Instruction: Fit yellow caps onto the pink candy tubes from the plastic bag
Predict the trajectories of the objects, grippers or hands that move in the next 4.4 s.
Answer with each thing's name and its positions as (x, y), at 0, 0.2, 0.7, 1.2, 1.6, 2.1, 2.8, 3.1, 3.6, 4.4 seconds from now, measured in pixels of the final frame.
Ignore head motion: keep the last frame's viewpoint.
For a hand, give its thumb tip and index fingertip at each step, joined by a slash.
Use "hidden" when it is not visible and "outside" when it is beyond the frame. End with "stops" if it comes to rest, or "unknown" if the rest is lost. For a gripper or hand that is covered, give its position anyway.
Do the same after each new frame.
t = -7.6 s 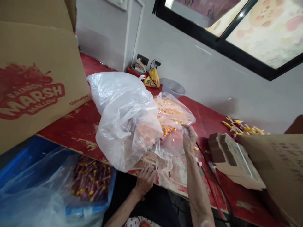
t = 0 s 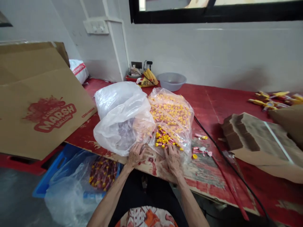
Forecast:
left hand: (143, 148)/(144, 146) (143, 149)/(144, 145) (145, 150)/(146, 145) (144, 148)/(145, 145) (148, 151)/(149, 148) (153, 152)/(151, 151) (153, 156)/(151, 154) (152, 158)/(151, 156) (154, 156)/(153, 155) (155, 156)/(158, 155)
right hand: (167, 149)/(164, 146) (168, 149)/(167, 143) (170, 147)/(170, 144) (170, 150)/(170, 152) (169, 150)/(169, 152) (160, 149)/(158, 154) (177, 156)/(172, 155) (175, 156)/(170, 154) (174, 155)/(171, 150) (159, 147)/(157, 144)

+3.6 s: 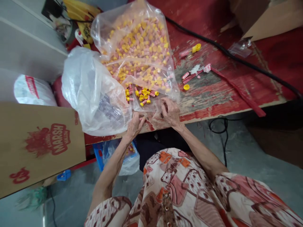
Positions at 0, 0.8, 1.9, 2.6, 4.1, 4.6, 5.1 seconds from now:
clear candy tube: (142, 116) (144, 119) hidden (126, 118) (143, 119) (142, 118) hidden
clear candy tube: hidden hidden hidden (121, 109) (141, 111) (140, 112) hidden
left hand: (144, 117)/(143, 117) (144, 117)/(146, 115) (118, 115)/(117, 108) (122, 110)/(120, 108) (141, 109)/(140, 110) (142, 110)/(140, 110) (146, 111)/(145, 110)
right hand: (161, 104)/(157, 101) (146, 105)/(144, 103) (143, 107)/(141, 105) (144, 104)/(144, 103) (156, 94)/(149, 92) (151, 100)/(146, 94) (150, 102)/(147, 98)

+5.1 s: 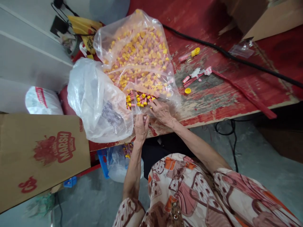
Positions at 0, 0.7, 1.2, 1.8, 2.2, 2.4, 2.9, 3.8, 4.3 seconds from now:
left hand: (148, 116)/(147, 115) (147, 117)/(146, 116) (147, 117)/(146, 117) (148, 116)/(145, 111) (144, 115)/(137, 108) (147, 119)/(145, 113) (147, 118)/(146, 113) (146, 119)/(148, 116) (145, 118)/(148, 116)

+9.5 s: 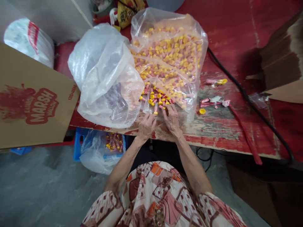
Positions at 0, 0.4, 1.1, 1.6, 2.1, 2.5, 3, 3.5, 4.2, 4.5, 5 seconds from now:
pink candy stick with yellow cap: hidden hidden (166, 112) (160, 114) (155, 118) (151, 120) (152, 119) (152, 120) (155, 119) (158, 122) hidden
clear candy tube: hidden hidden hidden hidden hidden hidden hidden hidden (145, 123) (153, 123) hidden
left hand: (155, 117)/(156, 115) (155, 118)/(156, 113) (157, 118)/(160, 111) (154, 116)/(155, 113) (147, 119)/(148, 114) (130, 129)/(131, 125) (117, 119)/(111, 115) (119, 115)/(117, 110) (146, 124)/(148, 120) (155, 124)/(155, 124) (156, 121)/(156, 120)
right hand: (163, 108)/(161, 106) (163, 107)/(161, 106) (166, 112)/(163, 110) (163, 116)/(160, 114) (154, 119)/(153, 117) (151, 120)/(152, 119) (151, 121)/(151, 119) (152, 121)/(152, 120) (153, 121)/(155, 117) (163, 122)/(160, 120) (163, 108)/(161, 104)

